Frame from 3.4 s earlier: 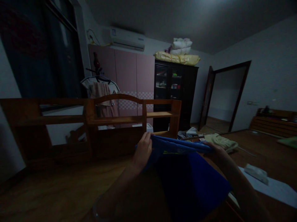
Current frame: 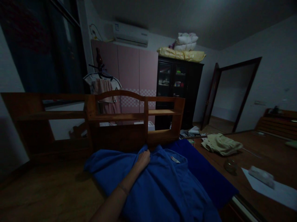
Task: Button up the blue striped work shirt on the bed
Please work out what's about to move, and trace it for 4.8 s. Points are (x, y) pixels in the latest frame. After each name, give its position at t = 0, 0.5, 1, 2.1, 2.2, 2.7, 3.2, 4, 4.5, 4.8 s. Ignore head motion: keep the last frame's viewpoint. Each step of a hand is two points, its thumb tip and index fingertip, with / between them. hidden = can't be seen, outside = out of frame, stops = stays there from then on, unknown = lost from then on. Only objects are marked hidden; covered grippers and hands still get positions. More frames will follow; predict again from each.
blue work shirt with neon stripe: (155, 188) (133, 195) (94, 206) (108, 196) (109, 193) (114, 187) (113, 192) stops

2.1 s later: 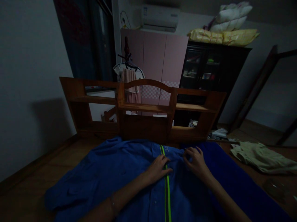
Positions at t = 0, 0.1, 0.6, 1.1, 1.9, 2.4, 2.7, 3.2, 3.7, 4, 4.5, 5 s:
blue work shirt with neon stripe: (135, 182) (136, 180) (140, 175) (139, 180) (138, 182) stops
left hand: (172, 172)/(172, 163) (172, 173)/(170, 165) (168, 175)/(168, 167) (168, 171)/(167, 166) (168, 175)/(168, 168) stops
right hand: (185, 156)/(184, 157) (182, 153)/(180, 154) (174, 170)/(172, 166) (173, 170)/(172, 165) (173, 171)/(171, 171) (177, 165)/(174, 166) (172, 170)/(169, 165) stops

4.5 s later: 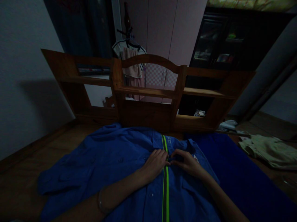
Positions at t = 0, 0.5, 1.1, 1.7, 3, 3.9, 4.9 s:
left hand: (171, 164)/(169, 159) (171, 164)/(169, 160) (169, 160)/(169, 157) (170, 159)/(168, 155) (144, 160)/(146, 157) (144, 162)/(146, 157) (142, 162)/(143, 159)
right hand: (173, 162)/(171, 158) (172, 162)/(170, 159) (173, 159)/(172, 155) (173, 159)/(172, 157) (149, 161)/(147, 159) stops

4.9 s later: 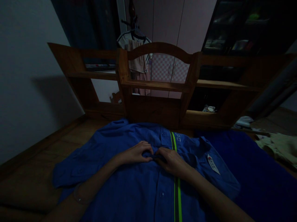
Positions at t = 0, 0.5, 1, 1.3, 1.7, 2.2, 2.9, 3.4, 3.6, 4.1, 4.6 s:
left hand: (151, 159)/(153, 156) (150, 153)/(153, 150) (153, 155)/(154, 152) (153, 156)/(154, 151) (153, 155)/(156, 151) (153, 153)/(156, 150) (153, 155)/(156, 150) (153, 156)/(157, 150) (155, 156)/(156, 151) (154, 159)/(154, 155) (151, 157)/(154, 154)
right hand: (158, 160)/(156, 157) (158, 157)/(156, 156) (157, 157)/(156, 154) (158, 157)/(157, 154) (159, 155)/(157, 152) (159, 154)/(157, 150) (157, 152)/(155, 150) (158, 152)/(155, 150) (158, 151)/(155, 150) (156, 159)/(155, 155) (158, 158)/(156, 155)

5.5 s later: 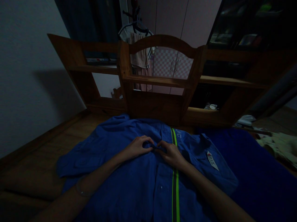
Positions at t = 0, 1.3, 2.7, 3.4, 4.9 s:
blue work shirt with neon stripe: (144, 169) (145, 170) (145, 170) (146, 172) (156, 165)
left hand: (152, 148)/(155, 145) (155, 150)/(155, 146) (154, 149)/(148, 147) (133, 151)/(133, 145) (152, 147)/(154, 145)

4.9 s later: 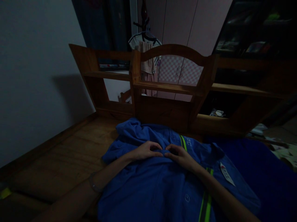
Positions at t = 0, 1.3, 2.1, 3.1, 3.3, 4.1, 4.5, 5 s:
blue work shirt with neon stripe: (167, 176) (168, 175) (174, 172) (175, 176) (175, 176) (178, 179) stops
left hand: (163, 156)/(164, 153) (162, 149)/(165, 149) (159, 146)/(157, 140) (161, 151)/(161, 151) (161, 155)/(163, 153) (160, 152)/(163, 149) (163, 149)/(163, 146) (162, 149)/(162, 146)
right hand: (166, 155)/(165, 154) (167, 153)/(167, 150) (185, 142)/(184, 139) (165, 149)/(165, 146) (166, 148)/(165, 147) (165, 152)/(165, 151) stops

